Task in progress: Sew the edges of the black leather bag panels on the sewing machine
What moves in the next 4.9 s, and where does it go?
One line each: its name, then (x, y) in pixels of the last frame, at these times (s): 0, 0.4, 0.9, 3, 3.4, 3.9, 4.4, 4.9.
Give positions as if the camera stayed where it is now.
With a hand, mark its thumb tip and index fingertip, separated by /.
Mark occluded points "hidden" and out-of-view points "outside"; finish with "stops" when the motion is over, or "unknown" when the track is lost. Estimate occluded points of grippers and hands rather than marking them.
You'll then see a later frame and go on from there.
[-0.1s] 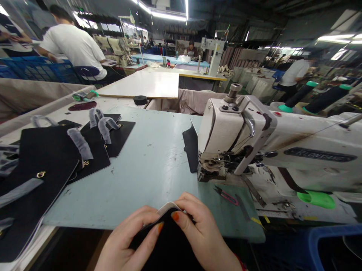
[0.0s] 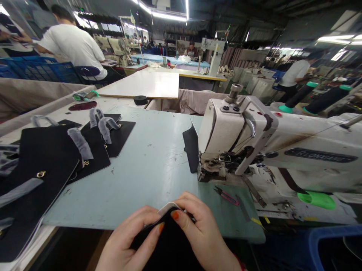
black leather bag panel with wrapped handle: (167, 242) (167, 244) (171, 244) (178, 175) (183, 175) stops
left hand: (160, 228)/(163, 223) (159, 226)/(161, 231) (163, 228)/(166, 235) (183, 188)/(183, 188) (191, 167)/(191, 170) unknown
right hand: (171, 209)/(162, 219) (171, 210)/(161, 215) (175, 209)/(170, 221) (194, 194)/(193, 207) (198, 180)/(196, 193) (199, 175)/(191, 187) (199, 177)/(192, 189) (197, 178)/(191, 193)

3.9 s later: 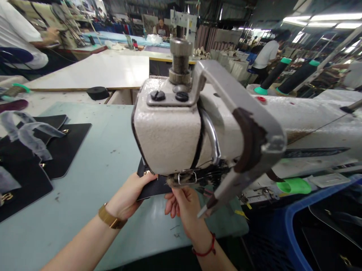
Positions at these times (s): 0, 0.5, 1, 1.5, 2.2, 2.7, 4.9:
black leather bag panel with wrapped handle: (153, 184) (152, 182) (151, 184) (149, 181) (148, 176) (140, 179) (130, 194)
pink thread snips: (213, 197) (213, 197) (213, 197) (213, 197) (213, 197) (213, 197) (158, 182)
right hand: (173, 183)/(166, 199) (173, 187)/(165, 203) (170, 189)/(164, 209) (170, 184)/(160, 203) (167, 182)/(159, 198) (171, 185)/(174, 206) (161, 185)/(164, 188)

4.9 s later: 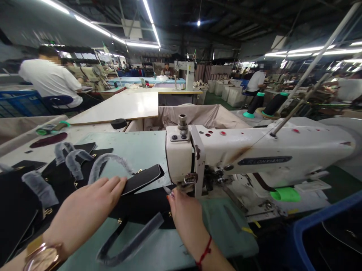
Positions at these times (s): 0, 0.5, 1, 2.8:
black leather bag panel with wrapped handle: (144, 206) (144, 206) (145, 207) (151, 209)
pink thread snips: (169, 192) (212, 215) (217, 211) (217, 211)
right hand: (171, 196)/(173, 200) (214, 221)/(214, 213) (185, 204)/(185, 219) (184, 213)/(184, 229)

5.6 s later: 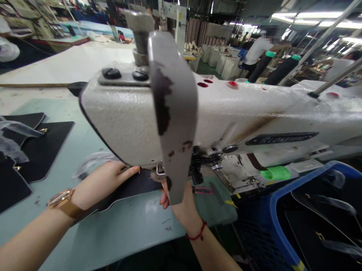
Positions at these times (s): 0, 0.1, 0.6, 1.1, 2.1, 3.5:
black leather bag panel with wrapped handle: (129, 187) (132, 186) (118, 189) (118, 189) (114, 203) (133, 237)
left hand: (138, 169)/(134, 173) (135, 180)/(134, 178) (160, 182)/(160, 198) (161, 179)/(154, 196) (161, 171)/(156, 189) unknown
right hand: (160, 177)/(162, 199) (161, 177)/(163, 199) (163, 178)/(164, 196) (166, 192)/(163, 210) (165, 207)/(164, 225) (156, 178)/(147, 177)

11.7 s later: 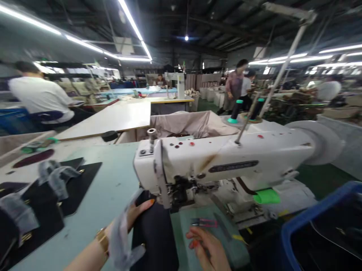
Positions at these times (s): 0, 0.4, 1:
right hand: (200, 239)/(192, 230) (161, 213)/(159, 228) (162, 213)/(164, 231)

